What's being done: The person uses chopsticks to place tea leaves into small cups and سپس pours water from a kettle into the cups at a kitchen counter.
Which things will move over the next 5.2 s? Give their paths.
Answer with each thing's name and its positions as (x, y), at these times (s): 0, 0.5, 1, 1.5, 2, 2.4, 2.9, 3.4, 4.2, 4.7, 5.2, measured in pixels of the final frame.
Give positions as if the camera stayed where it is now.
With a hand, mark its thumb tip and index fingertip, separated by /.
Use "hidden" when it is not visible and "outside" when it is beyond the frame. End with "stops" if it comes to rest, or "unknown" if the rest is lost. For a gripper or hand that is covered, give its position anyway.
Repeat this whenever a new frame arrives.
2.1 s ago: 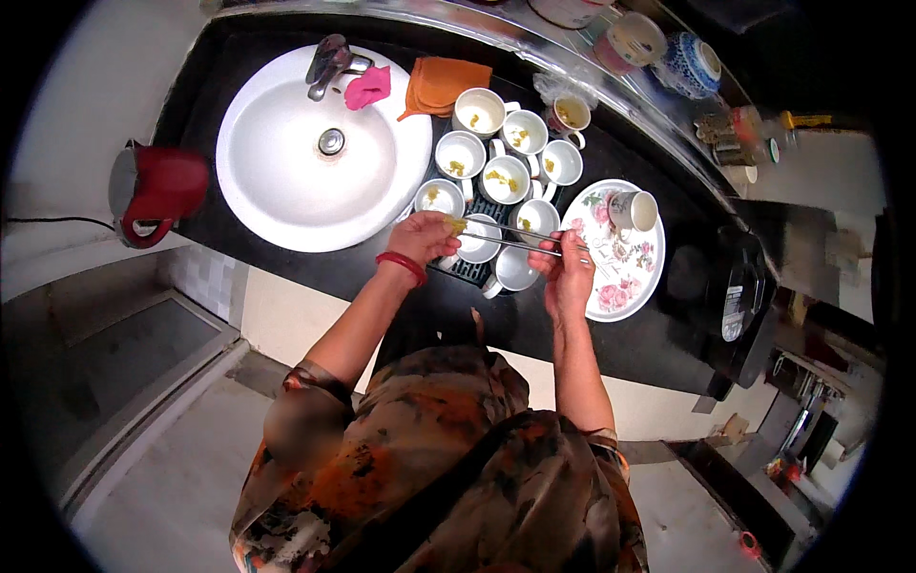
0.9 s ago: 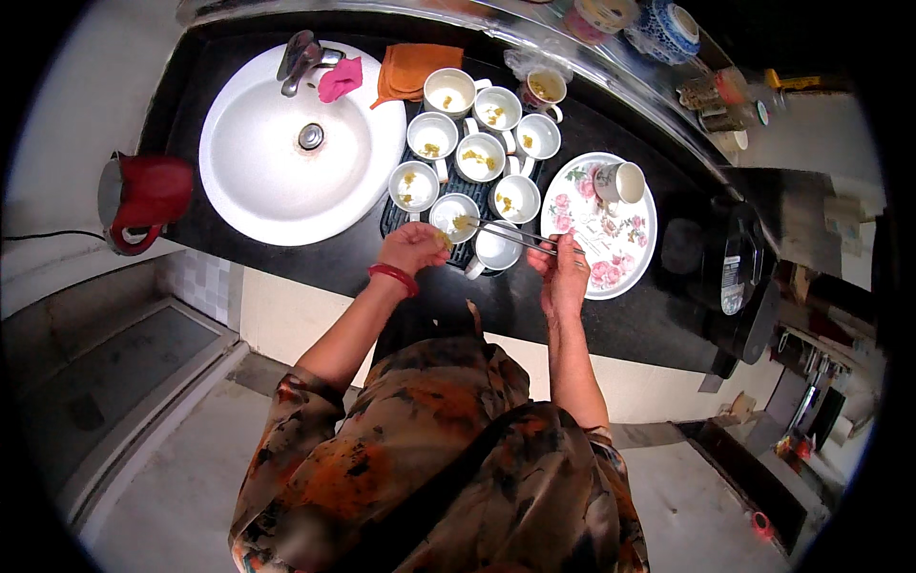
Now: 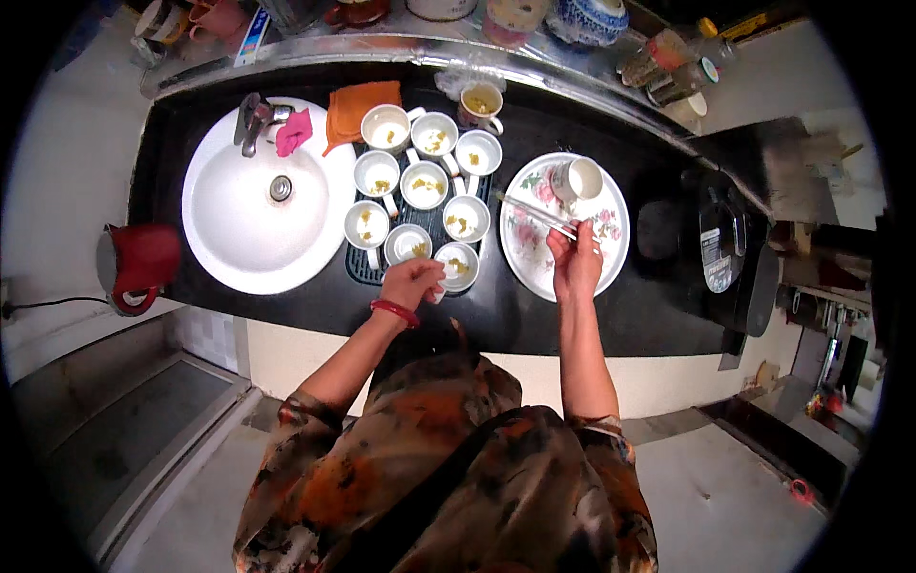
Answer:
pair of metal chopsticks: (538, 213) (494, 107) (509, 109) stops
left hand: (437, 271)/(440, 269) (362, 269)/(369, 268) (252, 270)/(258, 270) (248, 322)/(252, 321) (251, 362)/(255, 361) (237, 276)/(242, 276) (277, 182)/(280, 185) (298, 150)/(302, 150) (259, 206)/(262, 201) (255, 233)/(258, 218) (257, 260)/(253, 244)
right hand: (590, 221)/(572, 222) (509, 104)/(510, 107) (567, 153)/(567, 157) (498, 170)/(490, 170) (431, 227)/(428, 228) (318, 187)/(316, 191) (265, 127)/(260, 136) (255, 122)/(250, 131) (258, 176)/(258, 184) (356, 74)/(363, 70) outside

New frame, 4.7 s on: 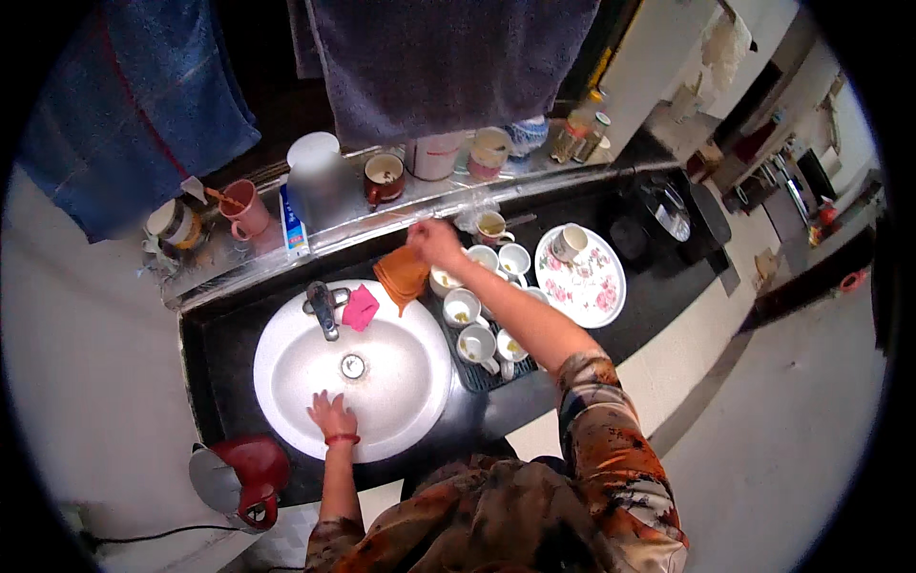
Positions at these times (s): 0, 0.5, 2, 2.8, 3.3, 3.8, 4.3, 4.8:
white tea canister with red stripes: (435, 155) (423, 164) (373, 408) (433, 451) (445, 444) (445, 438) (433, 428) (421, 430)
left hand: (349, 412)/(347, 398) (371, 430)/(360, 418) (322, 412)/(343, 382) (366, 445)/(385, 426) (376, 436)/(398, 422) (377, 433)/(399, 419) (369, 431)/(393, 415) (356, 442)/(376, 422)
right hand: (413, 239)/(412, 235) (426, 149)/(430, 135) (441, 423)/(415, 406) (400, 459)/(388, 446) (416, 452)/(405, 442) (439, 446)/(430, 438) (469, 426)/(460, 421) (492, 340)/(487, 337)

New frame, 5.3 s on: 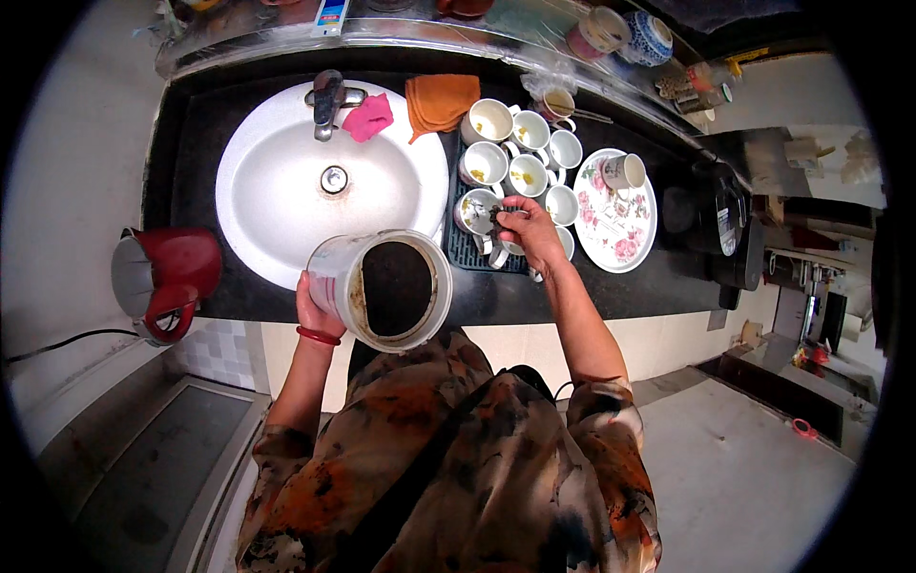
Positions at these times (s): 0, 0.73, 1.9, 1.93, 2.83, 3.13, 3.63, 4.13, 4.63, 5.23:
white tea canister with red stripes: (381, 286) (378, 285) (382, 275) (382, 275) (388, 275) (388, 279) (399, 290) (395, 280) (375, 272) (362, 270)
pinch of dark tea leaves: (497, 219) (526, 235) (564, 248) (564, 249) (570, 233) (567, 204) (560, 204) (561, 206) (562, 199) (531, 176)
left hand: (303, 272)/(334, 254) (302, 266)/(342, 249) (317, 253)/(361, 244) (318, 253)/(358, 245) (331, 257)/(365, 241) (335, 262)/(368, 244) (344, 278)/(375, 256) (338, 271)/(370, 250) (328, 257)/(362, 238) (315, 259)/(349, 239)
right hand: (503, 215)/(502, 207) (535, 233)/(531, 226) (568, 248)/(567, 242) (568, 248)/(567, 242) (578, 228)/(577, 223) (572, 205)/(571, 197) (564, 200)/(563, 195) (565, 207)/(565, 200) (570, 191)/(568, 187) (533, 175)/(535, 170)

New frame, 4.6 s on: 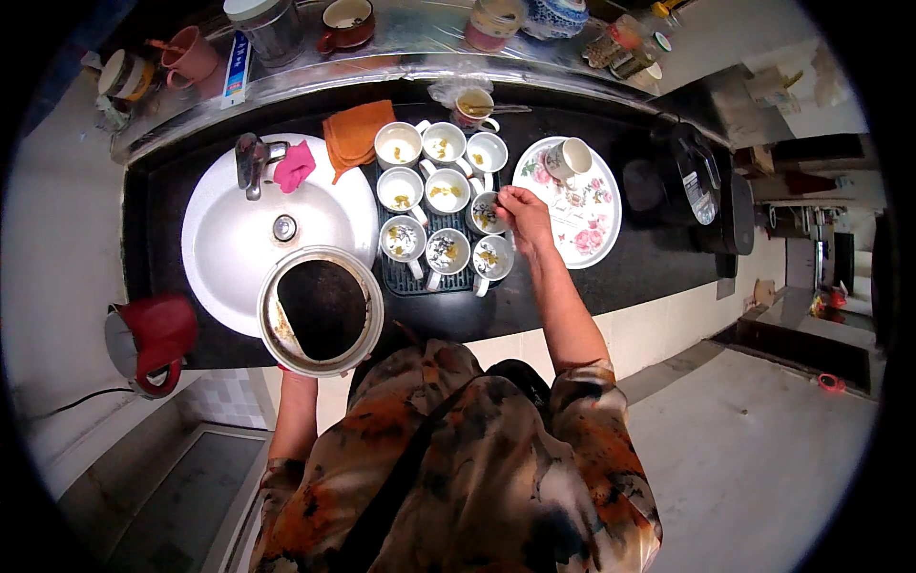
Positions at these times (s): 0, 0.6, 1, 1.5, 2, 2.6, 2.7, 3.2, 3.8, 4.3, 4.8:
white tea canister with red stripes: (321, 311) (310, 310) (308, 308) (304, 308) (298, 309) (300, 301) (301, 301) (308, 286) (328, 302) (332, 304) (339, 284)
pinch of dark tea leaves: (497, 205) (461, 188) (462, 189) hidden hidden hidden hidden hidden hidden hidden hidden
left hand: (275, 305)/(304, 282) (266, 307)/(294, 284) (261, 306)/(288, 282) (253, 307)/(278, 284) (248, 309)/(271, 285) (241, 305)/(264, 282) (242, 304)/(267, 281) (243, 292)/(270, 273) (260, 287)/(287, 272) (263, 280)/(292, 265) (270, 286)/(300, 268)
right hand: (502, 195)/(502, 191) (463, 186)/(465, 180) (463, 186)/(466, 185) (428, 179)/(426, 178) (423, 185)/(421, 182) (418, 151)/(418, 149) (413, 136)/(412, 133) (361, 177)/(355, 180) (310, 316)/(299, 304) (316, 309)/(306, 291) (375, 259)/(366, 254)

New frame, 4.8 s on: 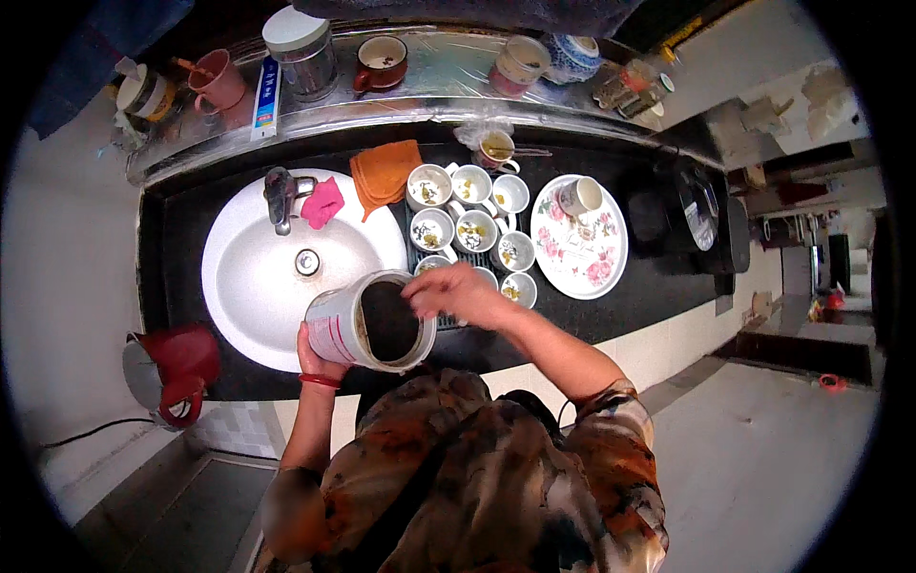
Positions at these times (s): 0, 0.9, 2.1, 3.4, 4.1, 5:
white tea canister with red stripes: (371, 321) (369, 323) (367, 330) (365, 319) (348, 298) (470, 55)
left hand: (301, 322)/(330, 304) (306, 333)/(330, 308) (307, 336)/(335, 310) (303, 338)/(327, 312) (303, 323)/(335, 296) (262, 392)/(247, 391)
right hand: (419, 299)/(409, 294) (481, 183)/(482, 179) (523, 189)/(523, 188) (463, 184)/(460, 185) (386, 348)/(370, 331) (499, 48)/(498, 37)

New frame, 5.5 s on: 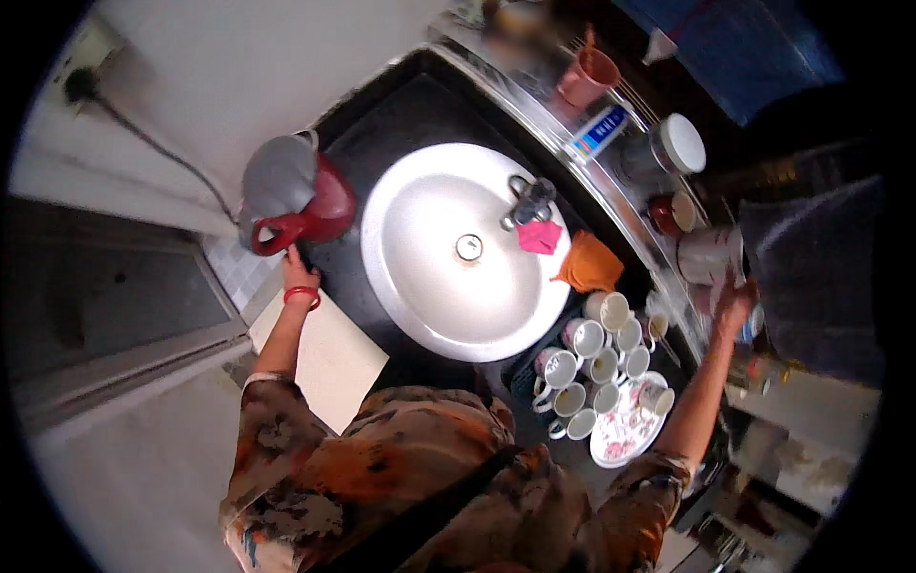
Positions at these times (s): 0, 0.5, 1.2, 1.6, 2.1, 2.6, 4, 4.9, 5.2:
left hand: (314, 271)/(291, 240) (305, 274)/(289, 239) (297, 269)/(280, 240) (332, 399)/(327, 381) (310, 412)/(307, 404) (301, 409)/(298, 401) (486, 434)/(484, 431) (595, 540)/(595, 536) (616, 539)/(616, 536)
right hand: (732, 270)/(747, 265) (478, 289)/(483, 267) (442, 411)/(440, 400) (436, 482)/(436, 476) (411, 475)/(413, 470) (409, 471)/(411, 466) (532, 527)/(530, 524) (558, 568)/(555, 567) (597, 567)/(590, 565)

